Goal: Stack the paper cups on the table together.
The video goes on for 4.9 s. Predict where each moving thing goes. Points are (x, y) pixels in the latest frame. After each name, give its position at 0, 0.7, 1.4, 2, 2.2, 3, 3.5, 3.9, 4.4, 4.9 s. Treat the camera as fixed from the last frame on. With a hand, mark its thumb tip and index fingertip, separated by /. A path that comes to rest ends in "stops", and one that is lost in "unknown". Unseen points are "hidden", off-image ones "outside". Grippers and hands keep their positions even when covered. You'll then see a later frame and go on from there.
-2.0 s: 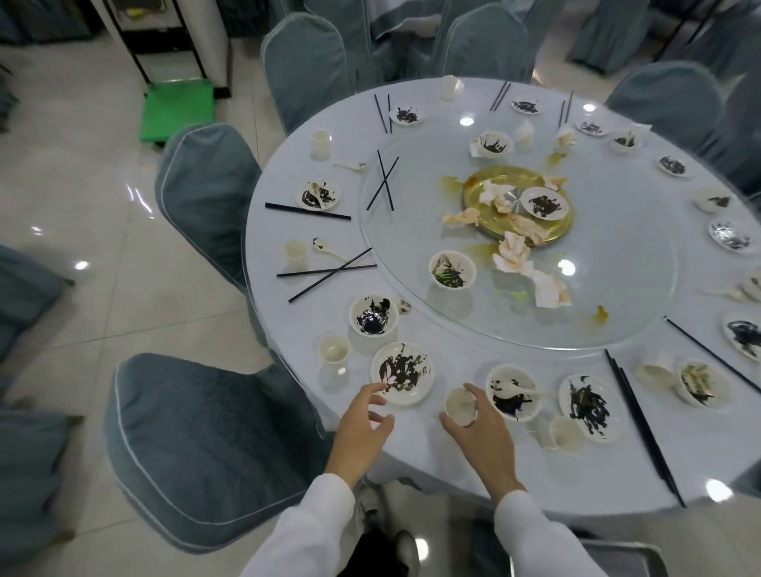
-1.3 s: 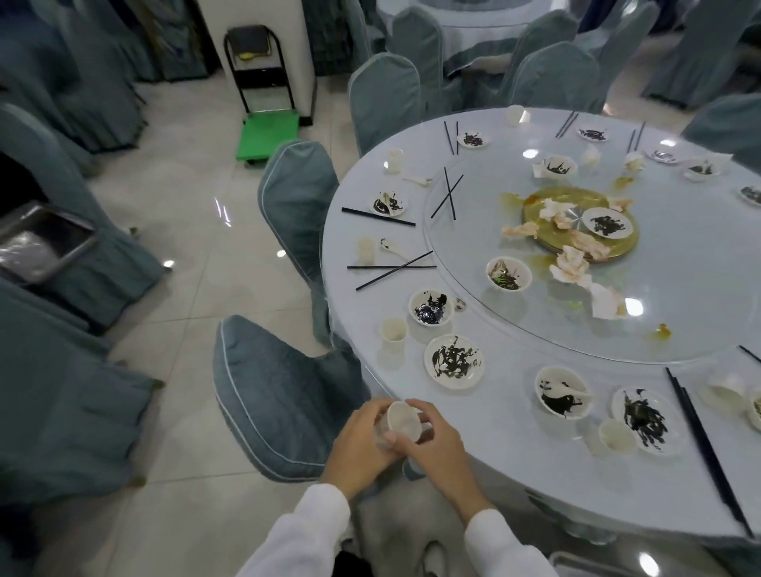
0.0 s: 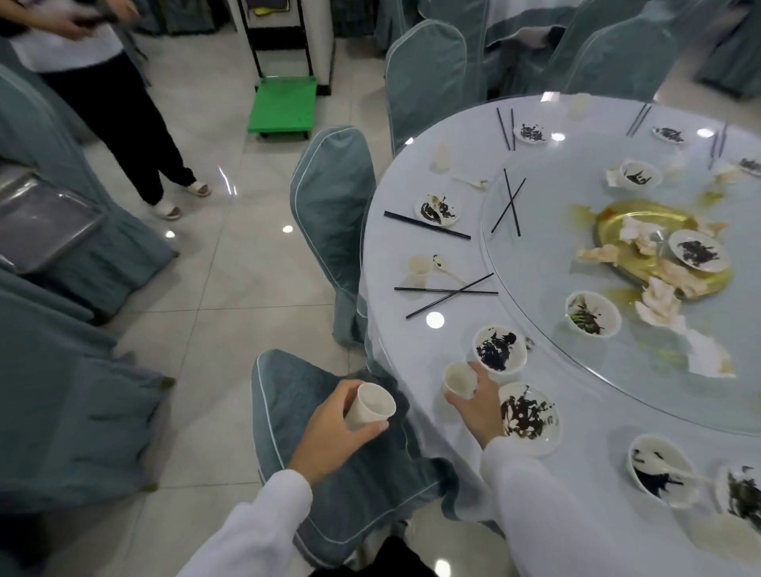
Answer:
white paper cup (base of the stack): (370, 407) (307, 354) (294, 306) (351, 292) (351, 267) (359, 206) (367, 201) (359, 188) (352, 183) (377, 179)
white paper cup: (459, 381) (380, 358) (319, 306) hidden hidden hidden hidden hidden hidden hidden
white paper cup: (420, 269) (420, 269) (420, 269) (420, 269) (420, 269) (422, 258) (390, 209) (372, 192) hidden hidden
left hand: (391, 423)/(371, 385) (321, 373)/(318, 337) (309, 320)/(313, 292) (361, 306)/(376, 277) (362, 278)/(373, 256) (359, 212)/(374, 202) (366, 211)/(382, 195) (358, 197)/(374, 183) (348, 195)/(367, 173) (372, 187)/(389, 172)
right hand: (445, 396)/(465, 369) (394, 349)/(394, 347) (321, 299)/(335, 302) (372, 295)/(373, 292) (397, 279)/(404, 284) (409, 247)/(431, 258) (397, 201)/(405, 208) (373, 181)/(384, 189) (361, 176)/(373, 183) (387, 172)/(397, 184)

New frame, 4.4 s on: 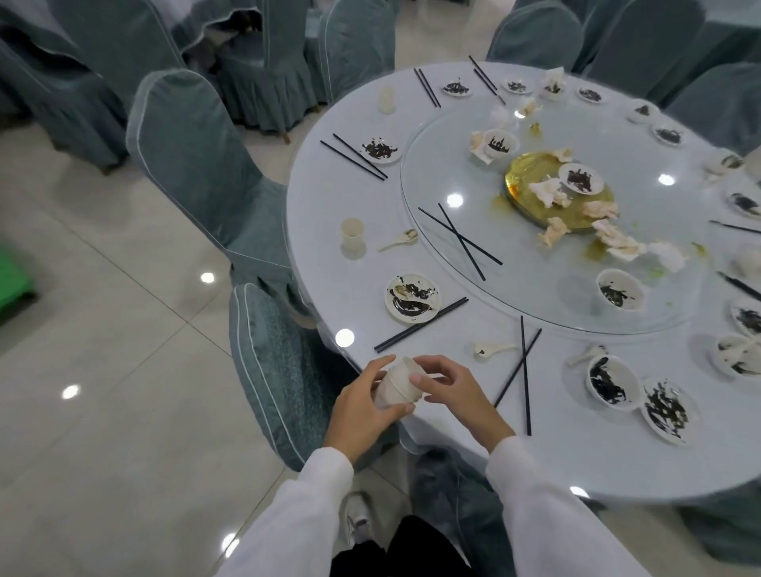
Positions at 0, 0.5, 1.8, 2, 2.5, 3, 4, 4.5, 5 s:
white paper cup (base of the stack): (396, 385) (411, 350) (329, 282) (315, 277) (273, 256) (263, 202) (287, 196) stops
white paper cup: (352, 231) (352, 231) (352, 231) (352, 231) (352, 231) (354, 235) (322, 201) (309, 205) hidden
left hand: (417, 406)/(397, 356) (426, 368)/(413, 330) (340, 289)/(329, 258) (325, 282)/(312, 252) (283, 258)/(274, 233) (269, 205)/(273, 187) (292, 205)/(302, 182) stops
right hand: (410, 371)/(411, 359) (424, 335)/(427, 332) (360, 286)/(357, 292) (366, 302)/(362, 304) (339, 287)/(336, 282) (333, 235)/(371, 231) (323, 181)/(340, 194) (301, 189)/(315, 198) (289, 188)/(305, 204)

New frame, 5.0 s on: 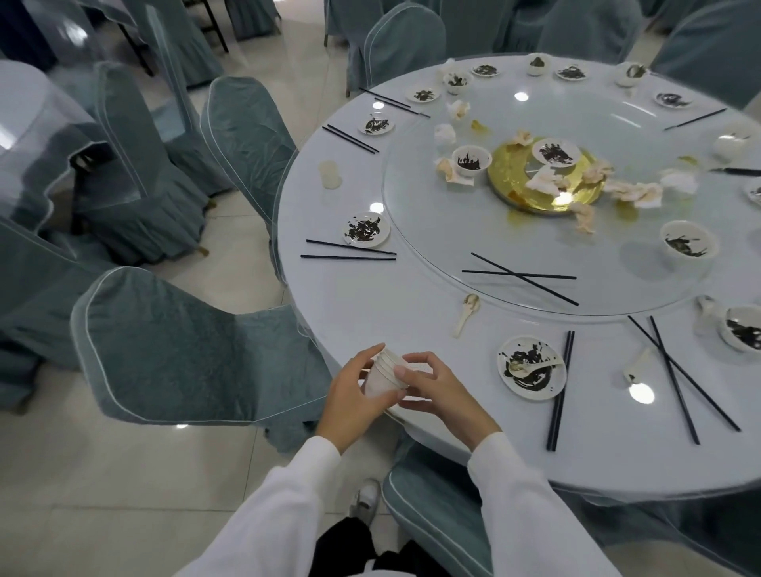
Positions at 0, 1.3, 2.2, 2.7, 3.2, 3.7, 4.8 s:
white paper cup (base of the stack): (384, 376) (214, 314) (219, 309) (239, 308) (244, 306) (193, 284) (145, 183)
chair with teal cover: (196, 360) (236, 358) (253, 360) (259, 353) (248, 351) (281, 345) (281, 345)
left hand: (406, 389)/(386, 343) (117, 314)/(118, 300) (128, 315)/(120, 301) (142, 307)/(140, 295) (147, 310)/(151, 302) (106, 274)/(109, 268) (107, 187)/(105, 180)
right hand: (394, 366)/(401, 361) (212, 303)/(230, 295) (214, 297)/(235, 290) (236, 296)/(256, 289) (242, 296)/(264, 288) (185, 277)/(211, 267) (136, 175)/(167, 176)

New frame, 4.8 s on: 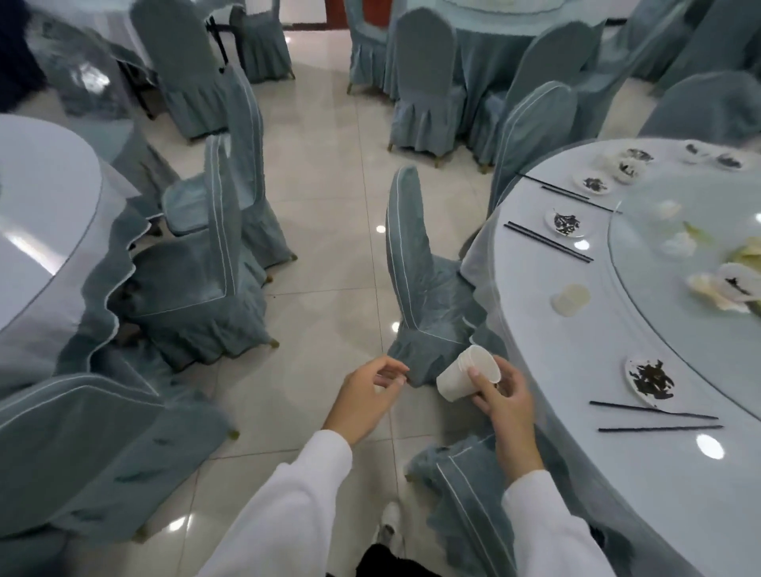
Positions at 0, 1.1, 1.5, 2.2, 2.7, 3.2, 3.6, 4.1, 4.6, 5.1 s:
white paper cup (base of the stack): (467, 374) (470, 261) (491, 253) (531, 245) (544, 243) (522, 224) (485, 201) (482, 203) (483, 181) (465, 149)
white paper cup: (571, 300) (571, 300) (571, 300) (573, 297) (588, 273) (555, 230) (505, 216) hidden hidden hidden
left hand: (400, 379)/(409, 373) (472, 273)/(490, 249) (492, 265)/(508, 243) (536, 253)/(539, 236) (550, 253)/(552, 233) (528, 236)/(536, 217) (485, 203)/(497, 193) (477, 211)/(496, 196) (485, 194)/(499, 169) (464, 156)/(478, 137)
right hand: (474, 371)/(487, 354) (485, 255)/(496, 260) (536, 268)/(542, 273) (562, 283)/(588, 286) (612, 254)/(614, 266) (577, 211)/(574, 213) (518, 196)/(520, 199) (500, 183)/(508, 205) (502, 165)/(499, 184) (486, 150)/(486, 160)

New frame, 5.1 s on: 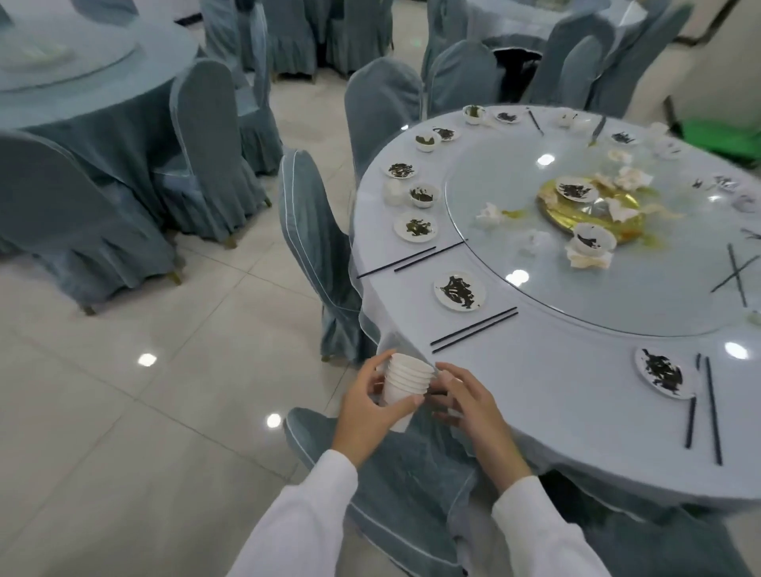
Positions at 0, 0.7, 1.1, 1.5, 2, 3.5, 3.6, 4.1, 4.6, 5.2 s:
white paper cup (base of the stack): (405, 385) (320, 326) (312, 279) (282, 227) (269, 185) (338, 162) (338, 161) (334, 153) (307, 151) (311, 156)
white paper cup: (395, 192) (395, 192) (395, 192) (395, 192) (395, 192) (387, 193) (385, 192) (383, 171) (354, 164) (358, 167)
left hand: (420, 400)/(396, 352) (333, 335)/(316, 299) (321, 286)/(308, 255) (287, 231)/(286, 210) (277, 186)/(273, 166) (343, 165)/(338, 150) (342, 164)/(337, 149) (338, 154)/(339, 144) (307, 154)/(324, 142) (310, 160)/(330, 145)
right hand: (443, 371)/(433, 367) (374, 339)/(371, 334) (364, 307)/(361, 302) (325, 265)/(324, 263) (314, 217)/(317, 212) (381, 193)/(394, 189) (378, 191)/(393, 189) (376, 160)/(389, 175) (341, 155)/(355, 167) (336, 152)/(368, 167)

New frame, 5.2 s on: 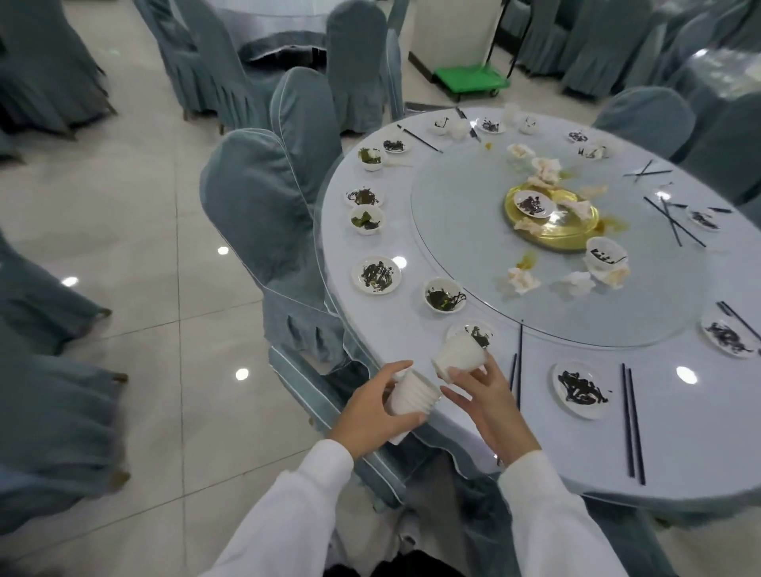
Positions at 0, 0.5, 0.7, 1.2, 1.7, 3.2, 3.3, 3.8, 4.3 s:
white paper cup (base of the stack): (411, 401) (422, 401) (429, 400) (445, 393) (453, 394) (432, 382) (415, 374) (286, 327) (192, 295)
left hand: (428, 414)/(413, 359) (438, 416)/(421, 364) (447, 416)/(428, 364) (460, 415)/(441, 364) (468, 411)/(445, 360) (455, 392)/(420, 344) (439, 380)/(399, 335) (299, 328)/(271, 291) (199, 291)/(185, 268)
right hand: (446, 371)/(462, 345) (452, 367)/(456, 348) (455, 370)/(456, 349) (476, 360)/(463, 352) (477, 363)/(465, 356) (454, 360)/(440, 357) (445, 358)/(430, 356) (349, 324)/(345, 324) (272, 297)/(267, 295)

